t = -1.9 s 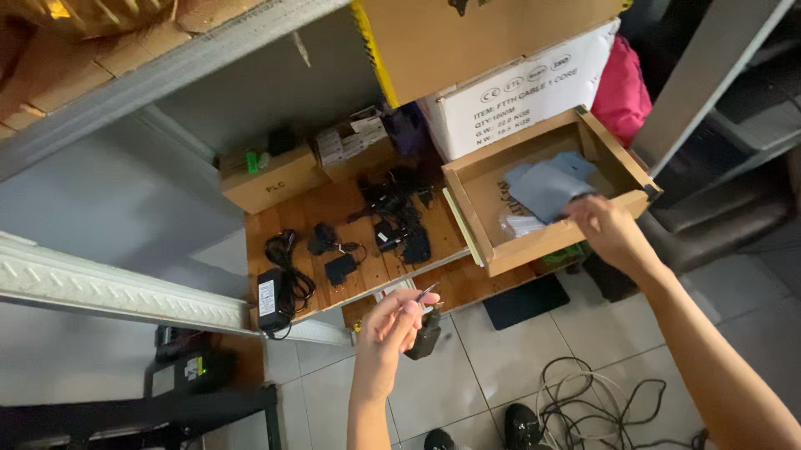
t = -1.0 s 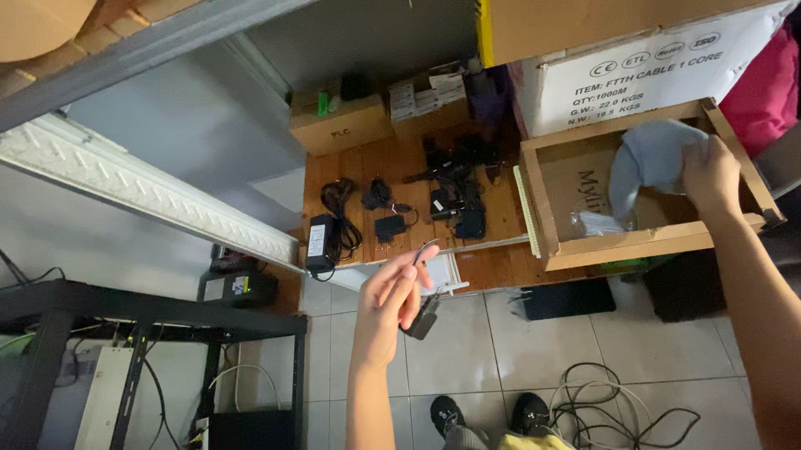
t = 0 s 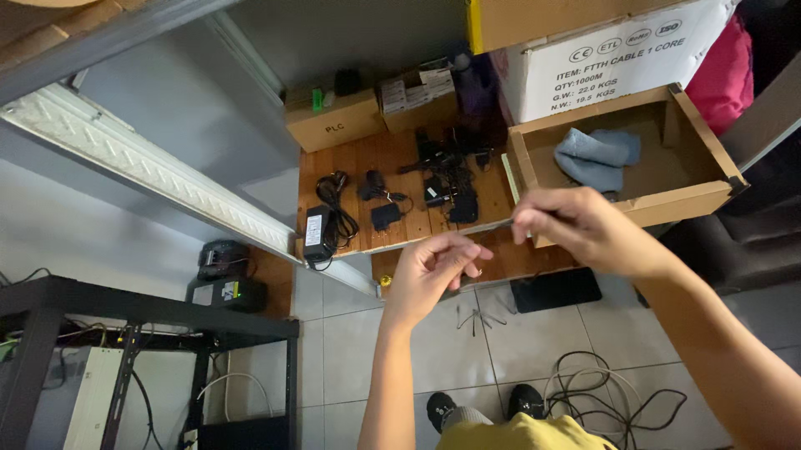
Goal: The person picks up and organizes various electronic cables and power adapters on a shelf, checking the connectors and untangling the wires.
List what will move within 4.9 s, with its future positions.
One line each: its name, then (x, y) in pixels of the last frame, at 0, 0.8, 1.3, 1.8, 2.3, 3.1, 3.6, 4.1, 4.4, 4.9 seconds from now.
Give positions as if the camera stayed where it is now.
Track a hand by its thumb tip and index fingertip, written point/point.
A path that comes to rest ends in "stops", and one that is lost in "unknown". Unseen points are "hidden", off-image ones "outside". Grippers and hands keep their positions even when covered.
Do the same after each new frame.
black power adapter with thin cable: (482, 269) (377, 283) (334, 297) (506, 373) (481, 353) (347, 357) (430, 369) (387, 355) (363, 380) outside
left hand: (468, 247)/(476, 252) (360, 249)/(367, 249) (316, 259)/(330, 283) (465, 282)/(460, 308) (389, 287)/(391, 310) (258, 276)/(265, 282) (245, 259)/(256, 262) (283, 285)/(296, 293) (348, 309)/(354, 322) (311, 308)/(328, 339)
right hand: (519, 221)/(523, 238) (699, 246)/(692, 255) outside (554, 281)/(545, 292) (676, 287)/(676, 298) (785, 198)/(777, 202) (777, 214)/(766, 216) (729, 208)/(720, 211) (724, 198)/(716, 201) (525, 204)/(515, 201)

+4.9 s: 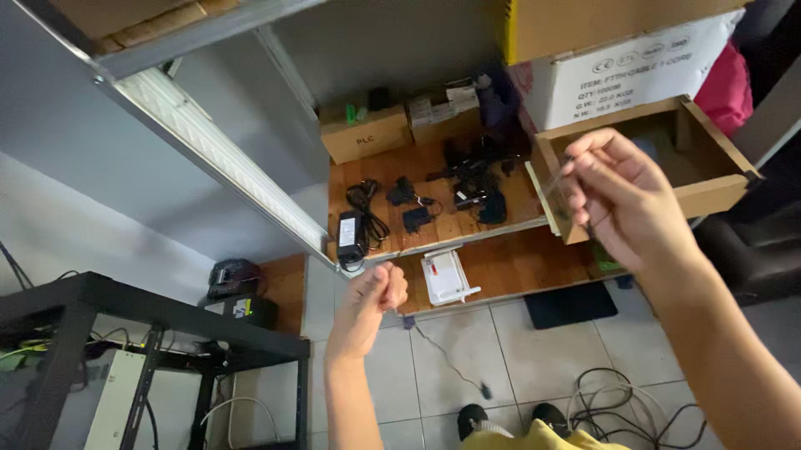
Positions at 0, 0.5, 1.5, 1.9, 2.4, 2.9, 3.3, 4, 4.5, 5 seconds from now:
black power adapter with thin cable: (484, 390) (462, 360) (421, 361) (417, 355) (423, 355) (422, 384) (453, 422) outside outside (454, 396)
left hand: (378, 268)/(388, 303) (411, 243)/(454, 262) (382, 250)/(398, 268) (375, 234)/(403, 249) (412, 266)/(415, 265) (417, 259)/(414, 257) (452, 274)/(465, 243) (540, 330)/(566, 331) (465, 311)/(484, 311) (413, 262)/(427, 267)
right hand: (585, 158)/(575, 156) (493, 234)/(482, 197) (435, 257)/(429, 238) (424, 281)/(415, 256) (489, 257)/(503, 236) (429, 273)/(427, 271) (485, 273)/(471, 274) (626, 357)/(581, 340) (669, 288)/(625, 299) (534, 264)/(516, 254)

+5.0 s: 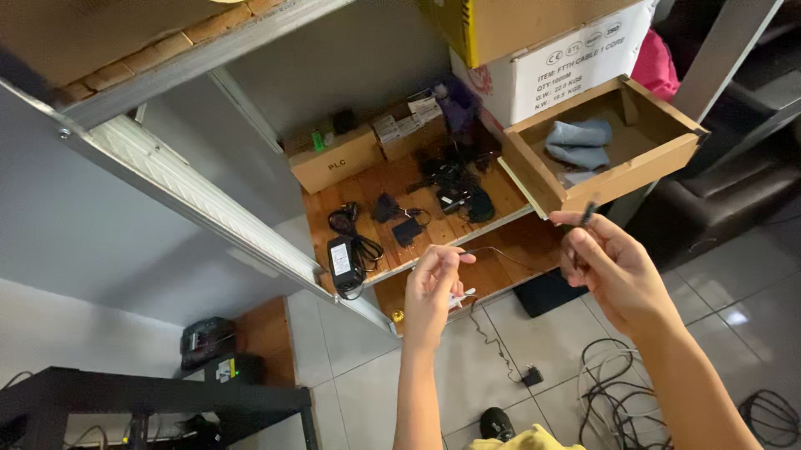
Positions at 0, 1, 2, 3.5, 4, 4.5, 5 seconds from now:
black power adapter with thin cable: (531, 376) (486, 350) stops
left hand: (453, 255)/(465, 257) (441, 264)/(438, 243) (383, 238)/(419, 213) (403, 244)/(429, 244) (411, 240)/(430, 241) (391, 236)/(402, 239) (375, 230)/(387, 219)
right hand: (575, 228)/(552, 224) (461, 262)/(447, 252) (450, 294)/(442, 254) (487, 237)/(489, 244) (455, 265)/(462, 274) (447, 281)/(444, 277) (444, 295)/(440, 283)

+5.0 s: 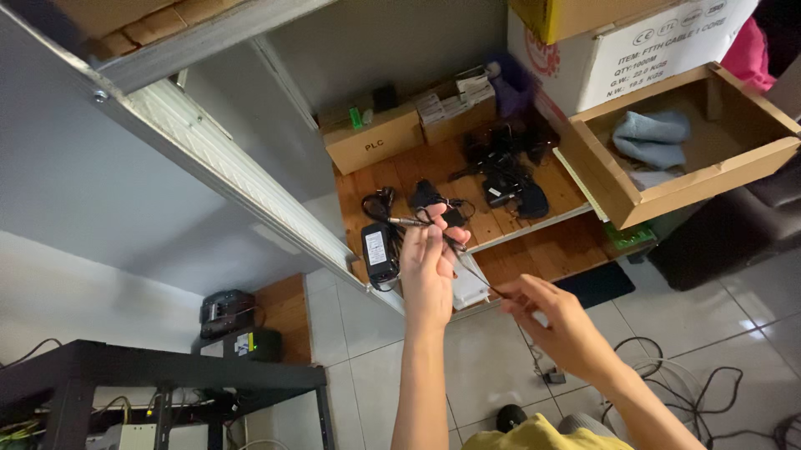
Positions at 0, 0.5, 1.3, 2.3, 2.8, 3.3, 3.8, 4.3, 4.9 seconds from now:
black power adapter with thin cable: (554, 376) (559, 375) (539, 373) (519, 370) (499, 368) (519, 375) (538, 383) (511, 377) (472, 352)
left hand: (431, 226)/(443, 213) (487, 247)/(502, 224) (509, 270)/(528, 248) (486, 257)/(502, 265) (487, 249)/(507, 246) (500, 247)/(524, 233) (493, 239)/(523, 245) (462, 231)/(484, 254) (500, 247)/(519, 274)
right hand: (503, 306)/(498, 291) (537, 271)/(527, 256) (533, 259)/(540, 243) (532, 275)/(527, 259) (540, 276)/(528, 240) (529, 280)/(520, 229) (520, 289)/(505, 239) (532, 281)/(535, 212) (531, 242)/(524, 235)

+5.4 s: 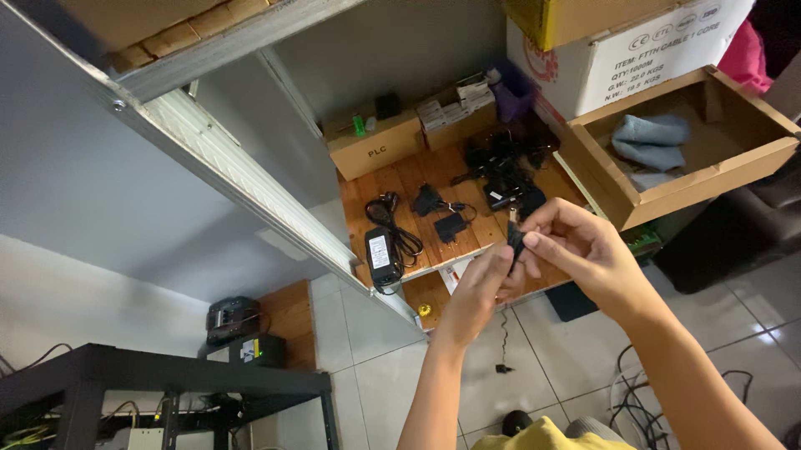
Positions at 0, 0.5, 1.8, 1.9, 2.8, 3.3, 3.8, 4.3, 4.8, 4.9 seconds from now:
black power adapter with thin cable: (503, 368) (537, 390) (535, 367) (543, 370) (529, 362) (510, 355) (528, 369) (529, 368) (506, 356) (500, 354)
left hand: (502, 246)/(523, 275) (427, 220)/(449, 228) (477, 235)/(492, 260) (482, 241)/(497, 264) (501, 263)/(523, 295) (499, 269)/(519, 288) (506, 259)/(518, 255) (520, 261)/(520, 242) (514, 253)/(530, 256) (512, 251)/(528, 258)
right hand: (531, 236)/(526, 237) (500, 310)/(486, 308) (528, 282)/(520, 264) (530, 277)/(525, 262) (540, 265)/(537, 251) (543, 261)/(540, 246) (537, 260)/(539, 250) (539, 252)/(541, 252) (534, 254)/(533, 246) (533, 247)/(532, 234)

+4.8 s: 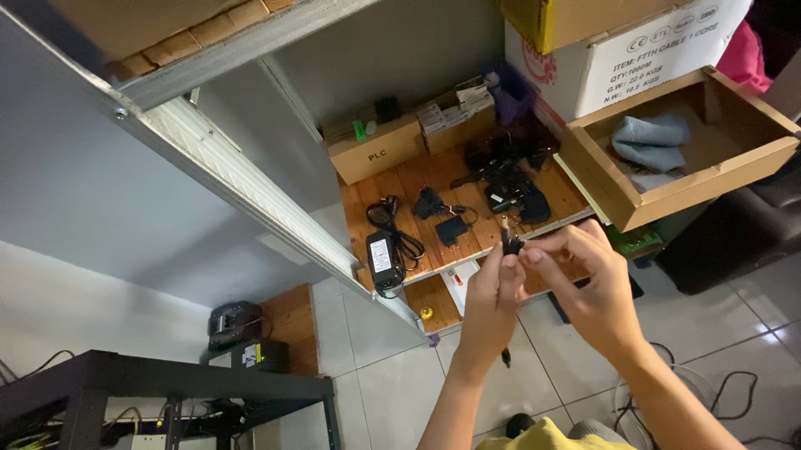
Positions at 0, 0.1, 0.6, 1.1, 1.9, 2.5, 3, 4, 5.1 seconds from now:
black power adapter with thin cable: (506, 357) (500, 356) (489, 364) (529, 406) (520, 371) (603, 366) (793, 431) (712, 278) (791, 435)
left hand: (512, 254)/(528, 257) (510, 252)/(527, 259) (509, 257)/(540, 275) (512, 276)/(534, 299) (468, 225)/(482, 226) (537, 222)/(561, 228) (676, 249)/(675, 269) (703, 285)/(721, 309) (776, 292)/(761, 302)
right hand: (532, 255)/(532, 248) (531, 248)/(530, 235) (518, 244)/(521, 240) (527, 247)/(520, 254) (530, 324)/(514, 322) (638, 297)/(631, 284) (717, 261)/(693, 256) (736, 282)/(742, 260) (779, 272)/(772, 277)

